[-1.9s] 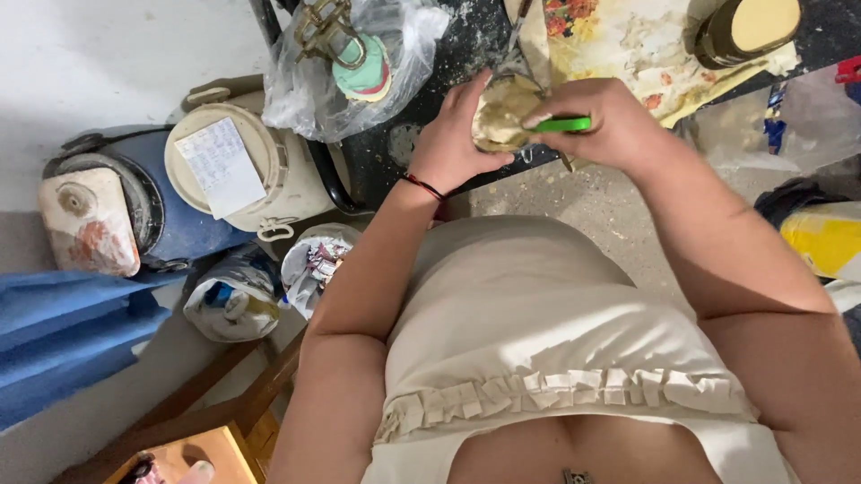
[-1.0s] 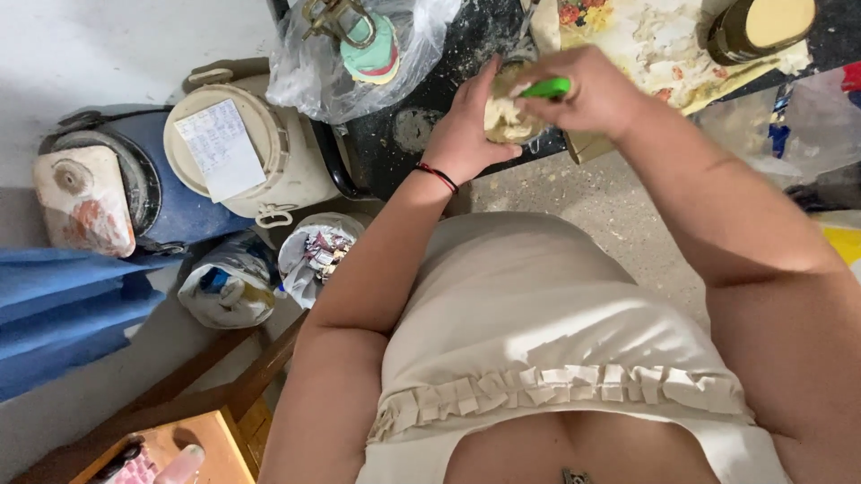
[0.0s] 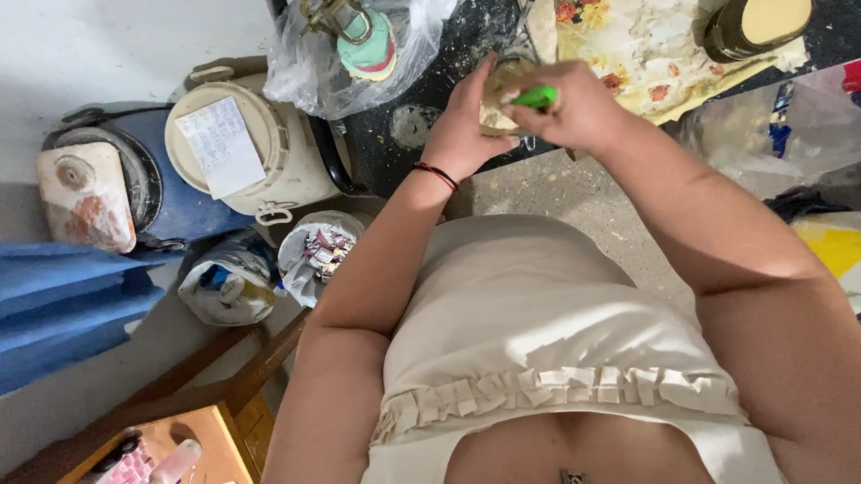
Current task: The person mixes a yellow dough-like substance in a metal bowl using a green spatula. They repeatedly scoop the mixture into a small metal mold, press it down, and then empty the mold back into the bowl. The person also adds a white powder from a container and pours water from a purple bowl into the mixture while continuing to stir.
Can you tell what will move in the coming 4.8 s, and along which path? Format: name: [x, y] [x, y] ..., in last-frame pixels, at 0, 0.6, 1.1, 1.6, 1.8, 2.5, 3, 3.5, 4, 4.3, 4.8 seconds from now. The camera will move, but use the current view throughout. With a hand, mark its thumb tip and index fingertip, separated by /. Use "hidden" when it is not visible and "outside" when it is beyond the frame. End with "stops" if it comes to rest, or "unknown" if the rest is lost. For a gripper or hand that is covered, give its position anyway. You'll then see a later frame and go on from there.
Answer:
small metal bowl of yellow paste: [509, 97] [507, 98] [508, 101] [509, 99] [512, 100] [512, 98] [512, 98] [507, 97] [524, 125] [521, 106] [517, 82]
green spatula: [529, 98] [534, 89] [533, 92] [535, 86] [566, 93] [523, 128] [522, 125] [564, 75] [497, 89] [506, 54] [554, 19]
left hand: [516, 145]/[490, 53] [514, 140]/[492, 55] [516, 145]/[489, 54] [513, 147]/[489, 55] [514, 148]/[490, 57] [513, 147]/[490, 57] [521, 148]/[491, 57] [512, 149]/[469, 63] [473, 86]/[516, 76] [489, 77]/[512, 48] [478, 63]/[506, 34]
right hand: [513, 102]/[500, 101] [513, 95]/[510, 93] [511, 97]/[510, 94] [513, 95]/[504, 89] [540, 105]/[536, 97] [512, 120]/[511, 132] [508, 120]/[509, 129] [575, 64]/[575, 66] [531, 64]/[531, 67] [580, 14]/[544, 26] [636, 22]/outside

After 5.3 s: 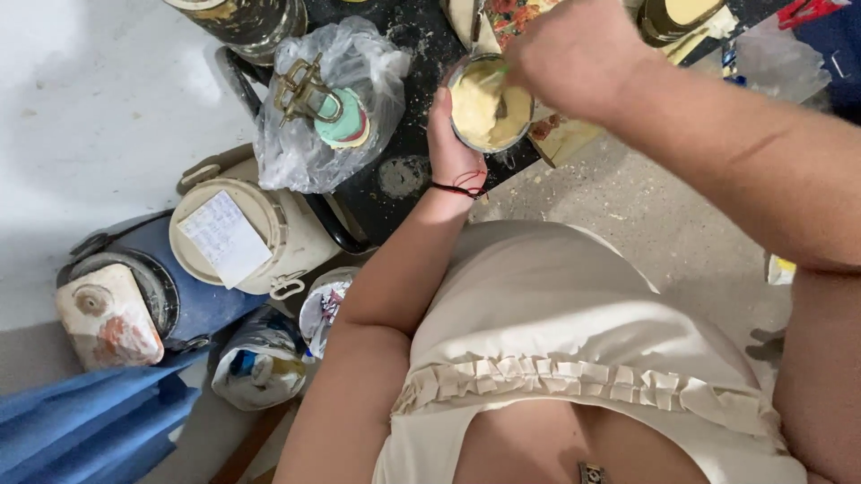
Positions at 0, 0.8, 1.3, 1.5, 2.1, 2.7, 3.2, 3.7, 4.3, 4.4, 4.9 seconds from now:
small metal bowl of yellow paste: [490, 104] [533, 103] [566, 94] [594, 94] [580, 53] [594, 52] [613, 22] [628, 14] [682, 23] [690, 24] [654, 9]
green spatula: [503, 75] [554, 82] [635, 85] [641, 70] [647, 51] [653, 32] [667, 19] outside outside outside [699, 15]
left hand: [442, 91]/[471, 65] [486, 89]/[510, 66] [519, 86]/[548, 67] [548, 84]/[572, 68] [544, 38]/[566, 34] [544, 21]/[584, 18] outside outside [653, 23]/outside [653, 6]/outside outside
right hand: [532, 101]/[561, 103] [581, 93]/[610, 92] [670, 104]/[679, 98] [659, 86]/[695, 79] [659, 80]/[683, 77] [660, 36]/[654, 28] [694, 13]/[688, 10] outside outside outside [711, 17]/[731, 15]

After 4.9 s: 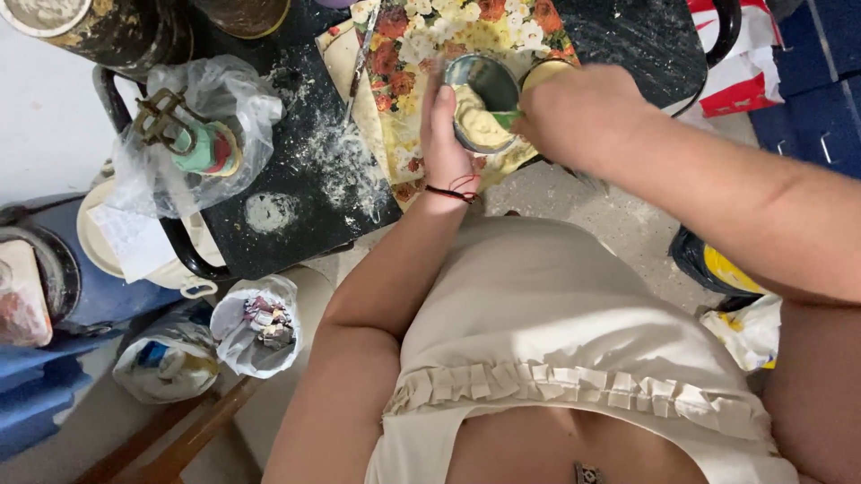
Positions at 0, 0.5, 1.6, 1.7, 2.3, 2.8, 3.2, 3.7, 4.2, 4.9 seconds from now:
small metal bowl of yellow paste: [480, 104] [479, 103] [495, 96] [498, 96] [499, 94] [507, 97] [517, 98] [506, 89] [512, 93] [504, 88]
green spatula: [509, 120] hidden [544, 76] [546, 78] [543, 98] [560, 67] [544, 64] [561, 87] [547, 79] [542, 131]
left hand: [450, 91]/[444, 59] [436, 85]/[462, 66] [435, 72]/[490, 59] [440, 69]/[491, 60] [441, 63]/[495, 59] [460, 66]/[506, 55] [496, 90]/[504, 49] [477, 75]/[474, 68] [471, 76]/[501, 60] [465, 66]/[487, 56]
right hand: [513, 125]/[541, 125] [522, 126]/[543, 121] [557, 81]/[546, 67] [560, 85]/[551, 79] [564, 99]/[563, 100] [588, 64]/[580, 50] [608, 55]/[576, 38] [579, 111]/[596, 113] [571, 70]/[565, 56] [552, 133]/[575, 144]

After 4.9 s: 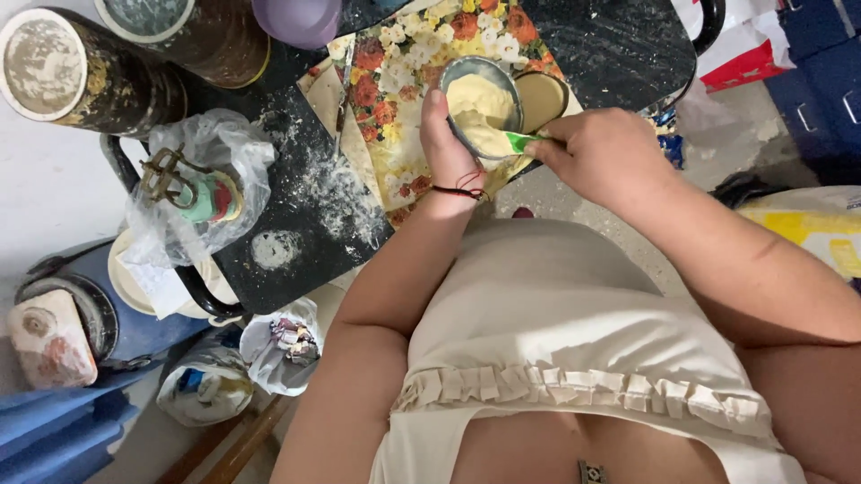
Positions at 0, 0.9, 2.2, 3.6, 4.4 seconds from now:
small metal bowl of yellow paste: [480, 108] [448, 114] [476, 108] [443, 128] [448, 130]
green spatula: [525, 144] [564, 100] [515, 151] [568, 103] [587, 100]
left hand: [438, 92]/[460, 77] [392, 113]/[433, 91] [421, 121]/[440, 73] [378, 136]/[432, 100] [381, 134]/[432, 100]
right hand: [534, 146]/[560, 152] [584, 106]/[584, 88] [527, 155]/[527, 166] [576, 108]/[571, 103] [612, 106]/[595, 100]

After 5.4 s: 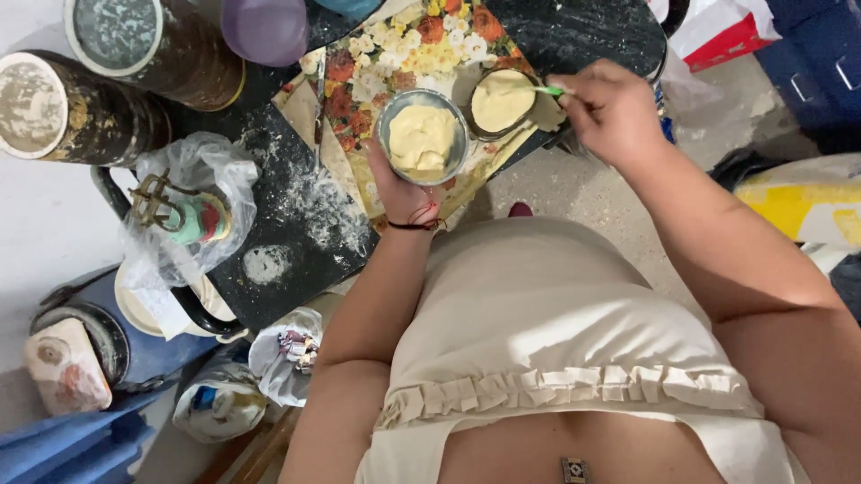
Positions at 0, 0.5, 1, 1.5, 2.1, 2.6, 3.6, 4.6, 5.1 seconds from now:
small metal bowl of yellow paste: [422, 136] [432, 122] [424, 125] [420, 134] [417, 133] [387, 157] [290, 223] stops
green spatula: [550, 90] [485, 144] [534, 93] [543, 93] [552, 93] [430, 146] [311, 192] [283, 218] [283, 218]
left hand: [367, 146]/[413, 107] [387, 122]/[407, 96] [370, 128]/[412, 102] [367, 136]/[407, 102] [365, 142]/[409, 106] [330, 160]/[370, 132] [265, 243]/[267, 220] [491, 220]/[492, 222] [779, 118]/[787, 102]
right hand: [566, 97]/[556, 84] [499, 147]/[502, 137] [546, 96]/[545, 88] [560, 96]/[557, 78] [573, 96]/[576, 81] [460, 137]/[437, 140] [310, 206]/[323, 211] [648, 180]/[671, 202] [834, 163]/[853, 134]

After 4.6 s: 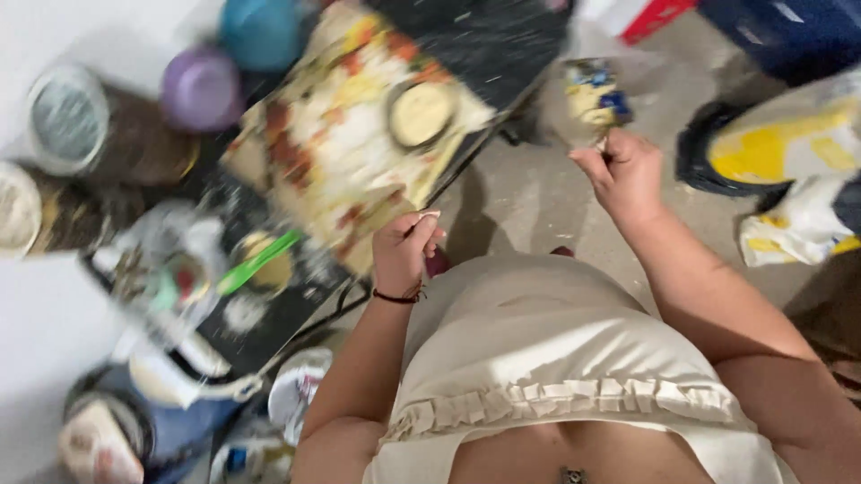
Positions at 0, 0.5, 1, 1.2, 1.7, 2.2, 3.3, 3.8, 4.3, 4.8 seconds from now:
round brass mold lid: hidden hidden hidden hidden outside outside [516, 203] [414, 105] [412, 104] [402, 107]
left hand: [435, 220]/[437, 222] [675, 66]/[679, 50] [659, 20]/[649, 18] [648, 10]/[637, 0] outside outside [527, 226]/[509, 200] [424, 129]/[398, 90] [422, 131]/[393, 88] [385, 117]/[361, 111]
right hand: [570, 150]/[597, 166] [745, 95]/[754, 64] outside outside outside outside [570, 109]/[552, 94] [505, 55]/[482, 32] [461, 65]/[444, 56] [411, 99]/[402, 85]

